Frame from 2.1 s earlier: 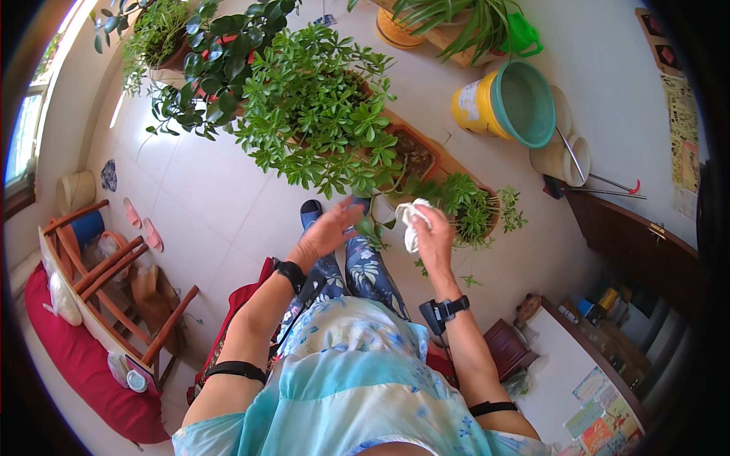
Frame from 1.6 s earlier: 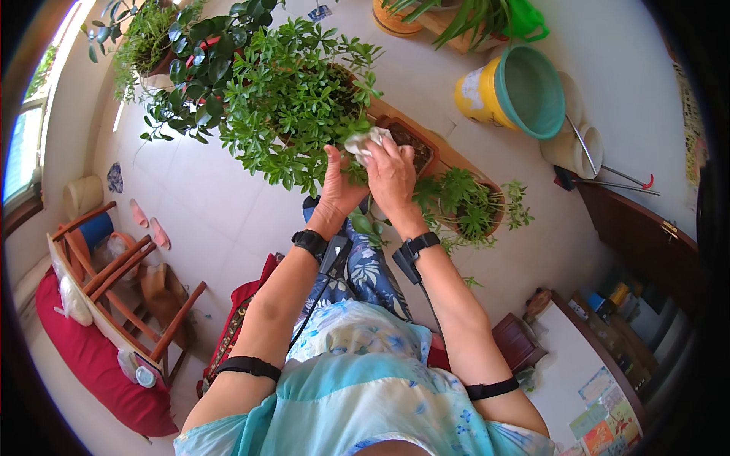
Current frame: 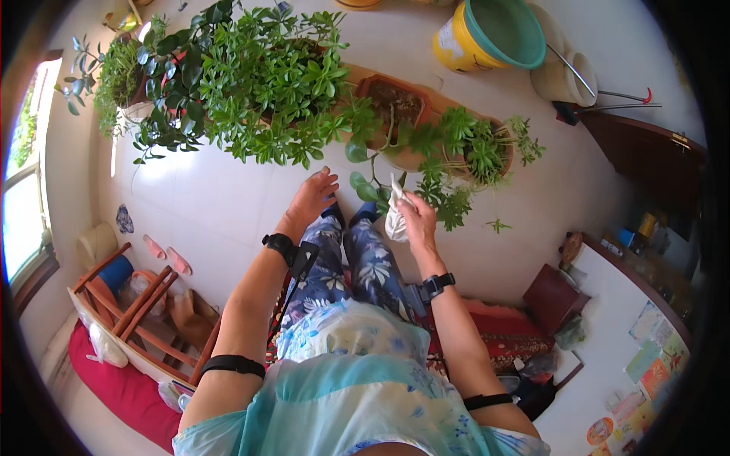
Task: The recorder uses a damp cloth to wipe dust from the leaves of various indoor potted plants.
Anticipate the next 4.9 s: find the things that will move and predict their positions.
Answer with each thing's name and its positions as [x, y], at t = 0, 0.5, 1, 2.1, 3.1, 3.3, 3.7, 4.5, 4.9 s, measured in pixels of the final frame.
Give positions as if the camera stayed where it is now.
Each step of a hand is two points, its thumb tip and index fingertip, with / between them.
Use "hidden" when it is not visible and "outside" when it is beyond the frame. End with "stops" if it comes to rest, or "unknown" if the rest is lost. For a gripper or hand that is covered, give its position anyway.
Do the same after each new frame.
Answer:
white cloth: [396, 213] [364, 197] [344, 178] [366, 170] [399, 137] [389, 176] [389, 193] [394, 207] [383, 187]
left hand: [322, 171]/[331, 170] [330, 156]/[339, 156] [338, 165]/[342, 152] [339, 149]/[347, 147] [377, 127]/[392, 139] [374, 139]/[381, 144] [375, 156]/[383, 159] [351, 167]/[354, 170] [345, 180]/[351, 184]
right hand: [402, 201]/[401, 191] [371, 185]/[371, 182] [358, 165]/[357, 165] [366, 185]/[372, 175] [393, 155]/[399, 142] [387, 188]/[392, 175] [399, 183]/[403, 175] [400, 200]/[403, 190] [385, 196]/[388, 182]

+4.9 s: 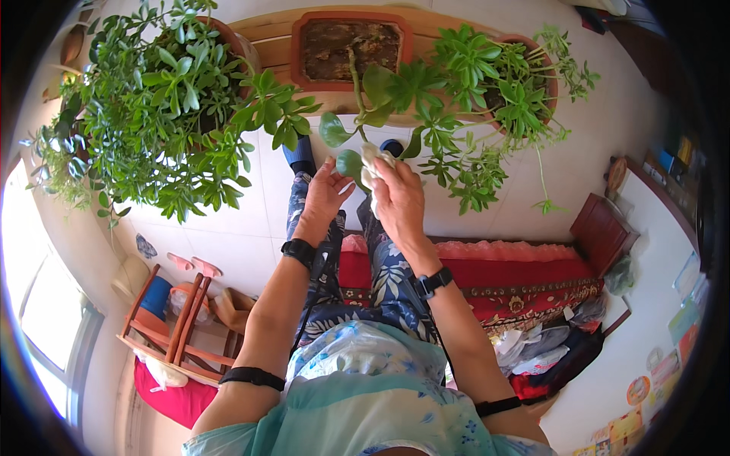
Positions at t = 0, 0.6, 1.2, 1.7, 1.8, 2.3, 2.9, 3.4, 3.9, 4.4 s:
white cloth: [374, 169] [331, 171] [368, 176] [365, 178] [344, 187] [357, 207] [432, 210] [371, 199] [428, 192] [415, 237]
left hand: [330, 160]/[341, 160] [307, 160]/[346, 158] [311, 158]/[350, 161] [328, 167]/[356, 163] [323, 169]/[354, 164] [317, 173]/[350, 169] [325, 182]/[374, 160] [286, 205]/[340, 182] [291, 194]/[342, 190] [307, 180]/[349, 176]
right hand: [380, 181]/[380, 160] [340, 184]/[337, 169] [375, 188]/[375, 172] [365, 200]/[363, 185] [357, 204]/[353, 189] [368, 209]/[364, 191] [438, 206]/[438, 189] [393, 222]/[380, 205] [438, 208]/[431, 191] [424, 243]/[415, 226]

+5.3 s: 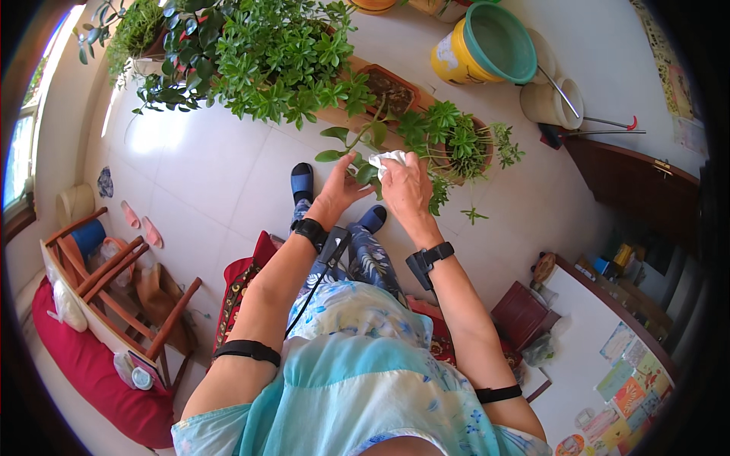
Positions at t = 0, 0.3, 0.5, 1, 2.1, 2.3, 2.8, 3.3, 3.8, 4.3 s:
white cloth: [387, 161] [378, 175] [377, 174] [375, 174] [396, 193] [388, 210] [380, 168] [380, 172] [417, 203] [390, 229]
left hand: [352, 153]/[361, 163] [351, 163]/[359, 167] [353, 169]/[358, 175] [359, 175]/[360, 178] [342, 157]/[358, 169] [345, 156]/[361, 166] [365, 164]/[369, 164] [365, 162]/[369, 167] [339, 154]/[357, 166] [318, 157]/[335, 165]
right hand: [387, 175]/[385, 164] [381, 187]/[378, 176] [379, 188]/[378, 182] [369, 196]/[372, 191] [400, 197]/[396, 185] [394, 202]/[390, 192] [375, 190]/[378, 184] [375, 196]/[380, 191] [411, 188]/[413, 177] [389, 209]/[389, 201]

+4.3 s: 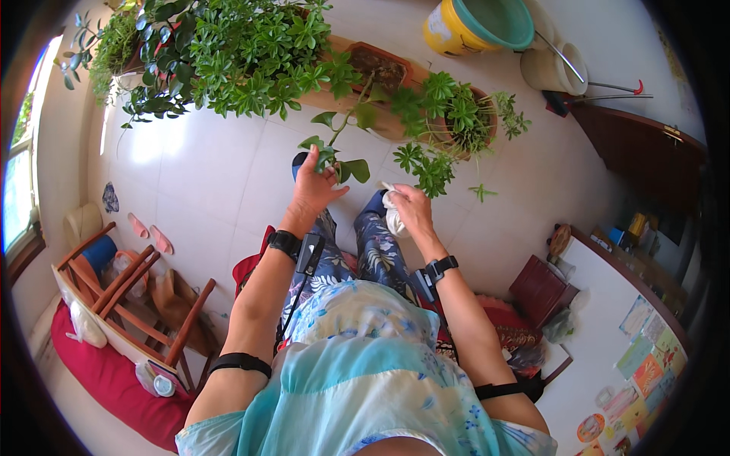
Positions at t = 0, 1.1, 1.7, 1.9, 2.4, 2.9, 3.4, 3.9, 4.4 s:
white cloth: [395, 214] [435, 246] [471, 223] [488, 221] [457, 124] [478, 112] [425, 110] [512, 151] [550, 195]
left hand: [311, 146]/[331, 152] [304, 158]/[297, 171] [457, 172]/[452, 172] [424, 132]/[427, 141] [445, 93]/[444, 113] [400, 69]/[401, 80] [418, 69]/[432, 85] [425, 74]/[421, 77] [526, 132]/[520, 131]
right hand: [392, 192]/[391, 185] [443, 230]/[440, 226] [482, 204]/[480, 198] [502, 200]/[495, 194] [456, 120]/[462, 113] [476, 100]/[481, 93] [425, 105]/[424, 96] [517, 138]/[514, 131] [557, 181]/[552, 176]

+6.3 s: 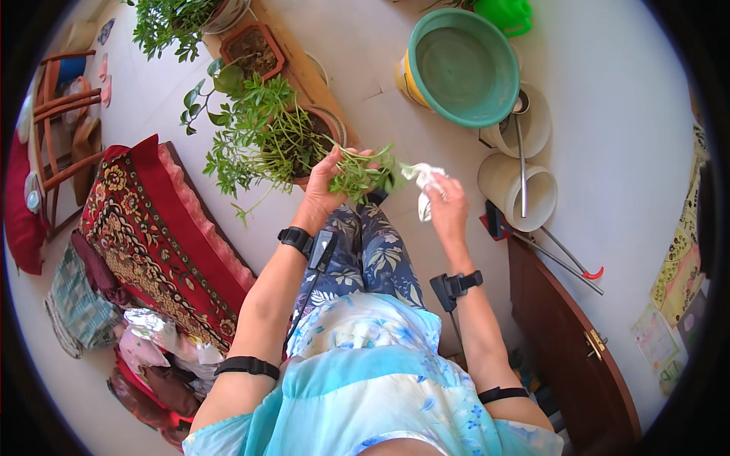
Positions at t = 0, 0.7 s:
white cloth: [425, 186] [420, 200]

